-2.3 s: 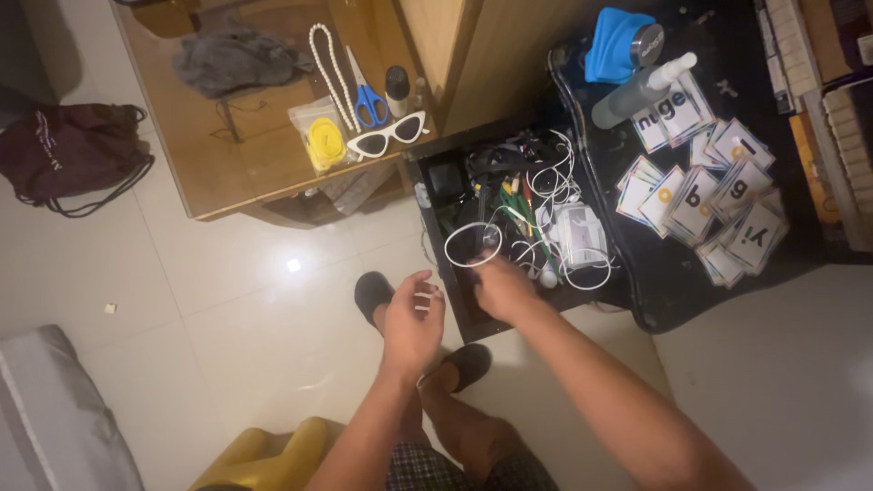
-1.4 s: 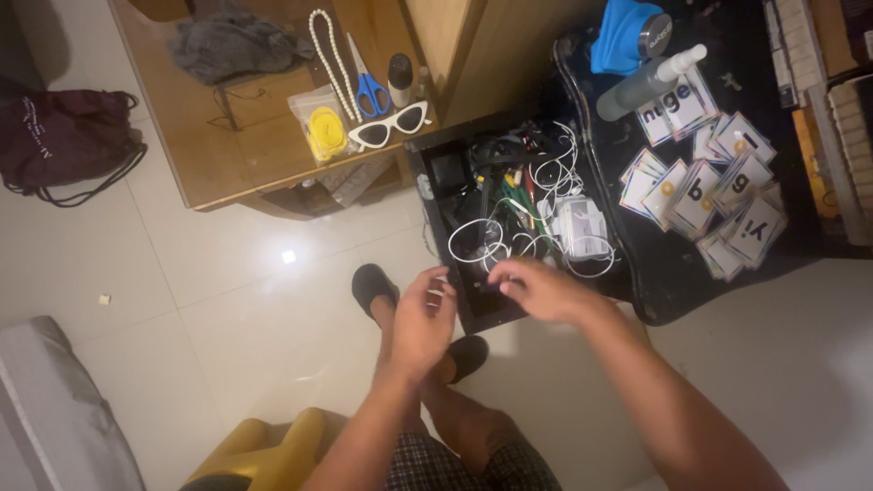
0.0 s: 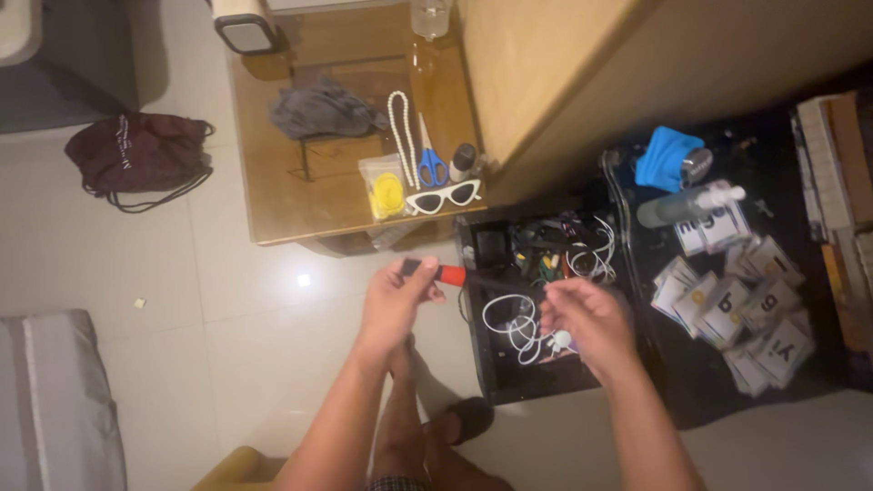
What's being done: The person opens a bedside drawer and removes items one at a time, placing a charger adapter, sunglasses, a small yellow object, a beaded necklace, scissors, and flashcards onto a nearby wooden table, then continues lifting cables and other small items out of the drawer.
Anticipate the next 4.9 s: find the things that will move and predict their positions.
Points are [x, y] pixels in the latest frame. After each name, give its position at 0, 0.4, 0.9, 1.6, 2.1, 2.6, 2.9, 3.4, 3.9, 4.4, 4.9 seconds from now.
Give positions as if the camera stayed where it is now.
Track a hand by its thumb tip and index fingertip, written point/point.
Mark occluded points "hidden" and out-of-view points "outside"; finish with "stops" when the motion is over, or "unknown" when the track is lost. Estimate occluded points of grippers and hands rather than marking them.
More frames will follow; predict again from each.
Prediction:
black brush with red band: [461, 277] [426, 256] [404, 226] [710, 333] [752, 318] [766, 322] stops
black and gray headphones: [546, 232] [546, 232] [546, 232] [546, 232] [546, 232] [546, 232] [546, 232] [546, 232] [535, 240] [545, 250] [540, 246]
left hand: [432, 264]/[438, 265] [404, 234]/[407, 231] [394, 214]/[403, 213] [552, 304]/[548, 290] [535, 328]/[528, 308] [502, 313]/[498, 297] [485, 318]/[481, 297] [471, 324]/[467, 302] [485, 309]/[481, 287] [543, 277]/[513, 234] [488, 264]/[493, 237]
right hand: [558, 294]/[549, 291] [478, 296]/[470, 287] [439, 275]/[435, 274] [697, 364]/[704, 366] [735, 345]/[752, 340] [741, 347]/[769, 341] [630, 347]/[639, 334] [479, 296]/[521, 276] [498, 283]/[526, 283] [544, 310]/[540, 296] [535, 318]/[554, 307]

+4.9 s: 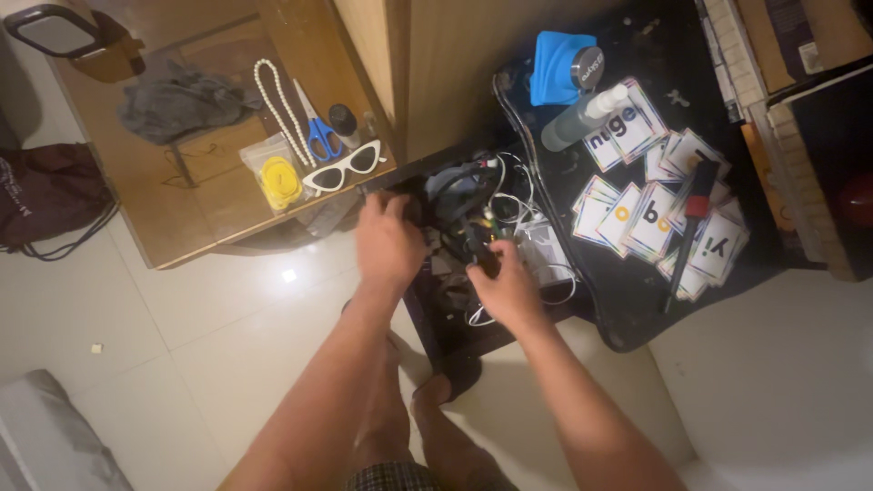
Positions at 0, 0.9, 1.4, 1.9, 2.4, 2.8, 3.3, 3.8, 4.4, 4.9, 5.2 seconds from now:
small black speaker: hidden hidden hidden [415, 208] [380, 218] [212, 185] outside outside outside outside outside
left hand: [410, 225]/[409, 195] [394, 252]/[368, 221] [395, 253]/[371, 224] [394, 246]/[369, 216] [379, 223]/[361, 197] [159, 188]/[209, 164] outside outside outside outside outside
right hand: [474, 269]/[494, 252] [422, 235]/[406, 189] [424, 238]/[405, 194] [425, 234]/[413, 178] [380, 266]/[351, 181] [198, 275]/[164, 115] outside outside outside outside [146, 24]/outside

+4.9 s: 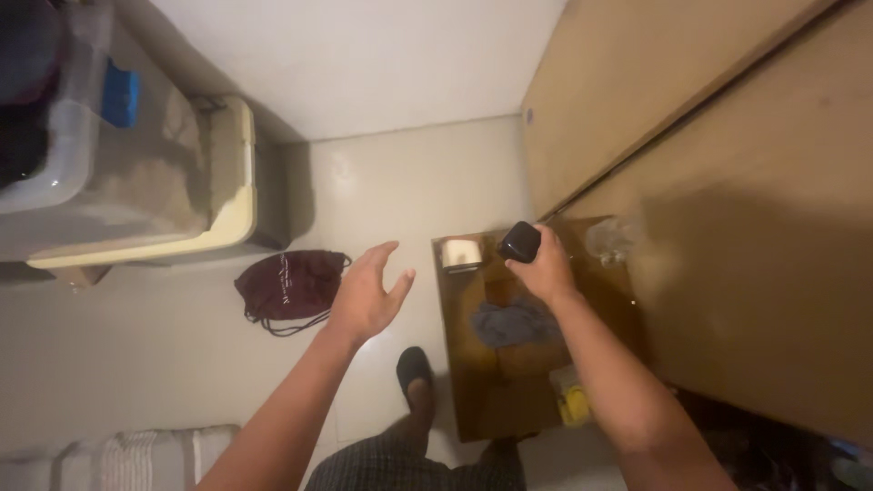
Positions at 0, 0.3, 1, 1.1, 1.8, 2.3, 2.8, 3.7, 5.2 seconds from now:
small black speaker: [521, 243] [510, 250] [497, 252] stops
left hand: [411, 273]/[392, 243] [407, 276]/[393, 248] [409, 280]/[396, 254] [411, 278]/[398, 253] [437, 311]/[419, 277] [547, 455]/[520, 411] outside outside [609, 486]/[592, 462]
right hand: [508, 260]/[532, 225] [508, 271]/[516, 228] [504, 274]/[499, 235] [503, 274]/[499, 235] [581, 321]/[607, 295] [795, 479]/[800, 457] outside outside outside

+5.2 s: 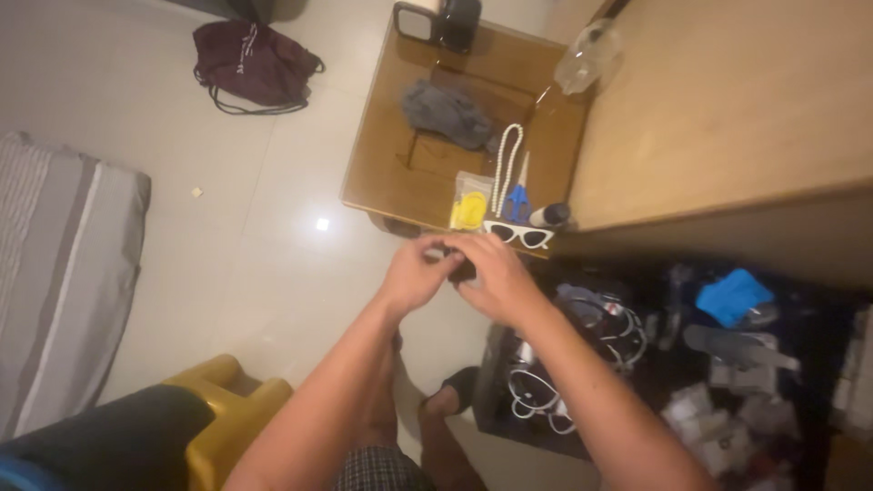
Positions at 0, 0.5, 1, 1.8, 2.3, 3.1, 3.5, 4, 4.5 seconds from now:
black charger adapter: [460, 265] [437, 219] stops
large white charger adapter: hidden hidden hidden hidden hidden [531, 330] [529, 325] [526, 319] [526, 307]
left hand: [456, 258]/[453, 245] [430, 222]/[425, 220] [408, 248]/[405, 234] [404, 252]/[401, 238] [402, 252]/[398, 238] [473, 329]/[471, 306] [478, 352]/[475, 330] [483, 353]/[480, 330] [520, 333]/[511, 305]
right hand: [460, 287]/[447, 243] [435, 238]/[446, 211] [438, 231]/[444, 203] [441, 233]/[448, 204] [438, 235]/[447, 201] [525, 346]/[532, 316] [525, 337]/[527, 319] [523, 338]/[534, 308] [519, 320]/[536, 309]

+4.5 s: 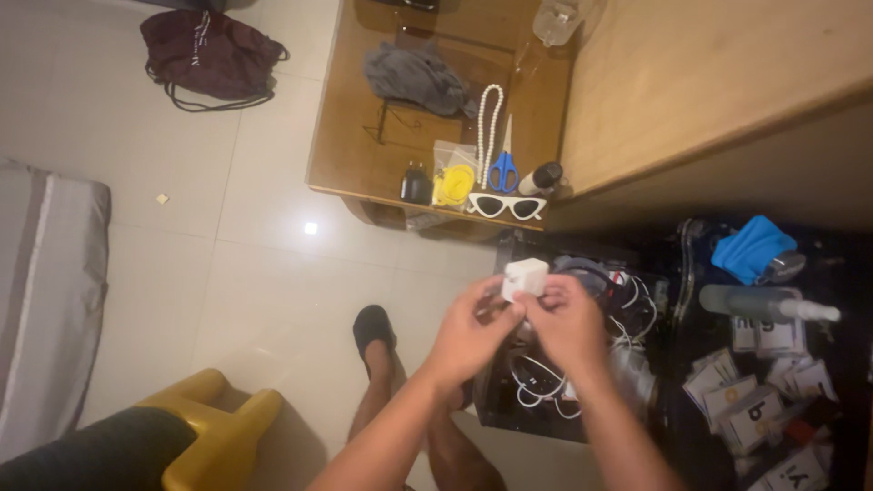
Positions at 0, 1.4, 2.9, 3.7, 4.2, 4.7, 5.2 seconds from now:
large white charger adapter: [524, 280] [389, 186] [380, 182] stops
left hand: [520, 309]/[506, 279] [390, 192]/[383, 182] [375, 215]/[367, 196] [462, 299]/[461, 272] [488, 299]/[491, 275] [520, 299]/[529, 286] [519, 294]/[528, 284]
right hand: [518, 295]/[535, 283] [391, 203]/[395, 164] [400, 204]/[413, 163] [552, 345]/[551, 334] [531, 341]/[545, 318] [520, 346]/[528, 329] [527, 332]/[528, 320]

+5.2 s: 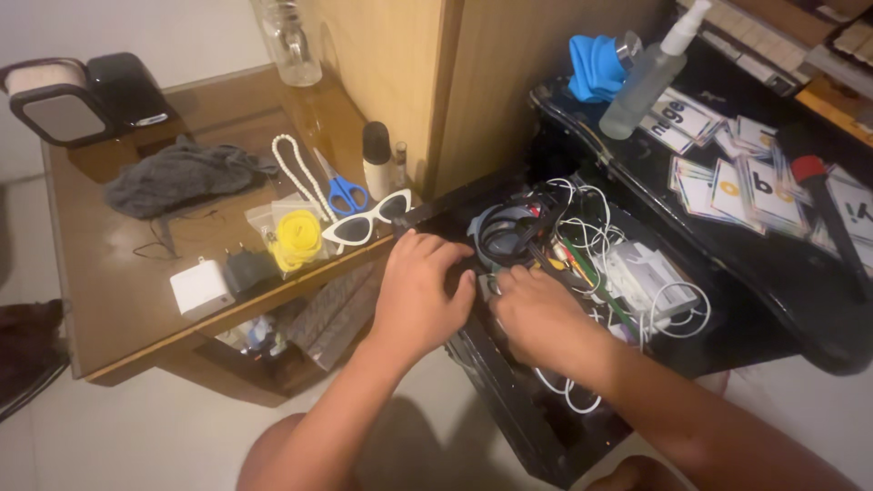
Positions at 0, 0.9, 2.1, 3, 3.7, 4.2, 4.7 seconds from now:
small white charger adapter: [501, 293] [494, 238] [474, 241] [195, 267] [174, 300] stops
left hand: [468, 276]/[466, 258] [503, 246]/[492, 235] [470, 277]/[459, 219] [190, 302]/[158, 264] [171, 328]/[147, 296] [178, 324]/[155, 293] [193, 330]/[144, 283]
right hand: [520, 328]/[509, 316] [493, 267]/[507, 226] [480, 272]/[485, 219] [210, 290]/[199, 248] [220, 293]/[206, 264] [224, 291]/[213, 268] [224, 259]/[213, 225]

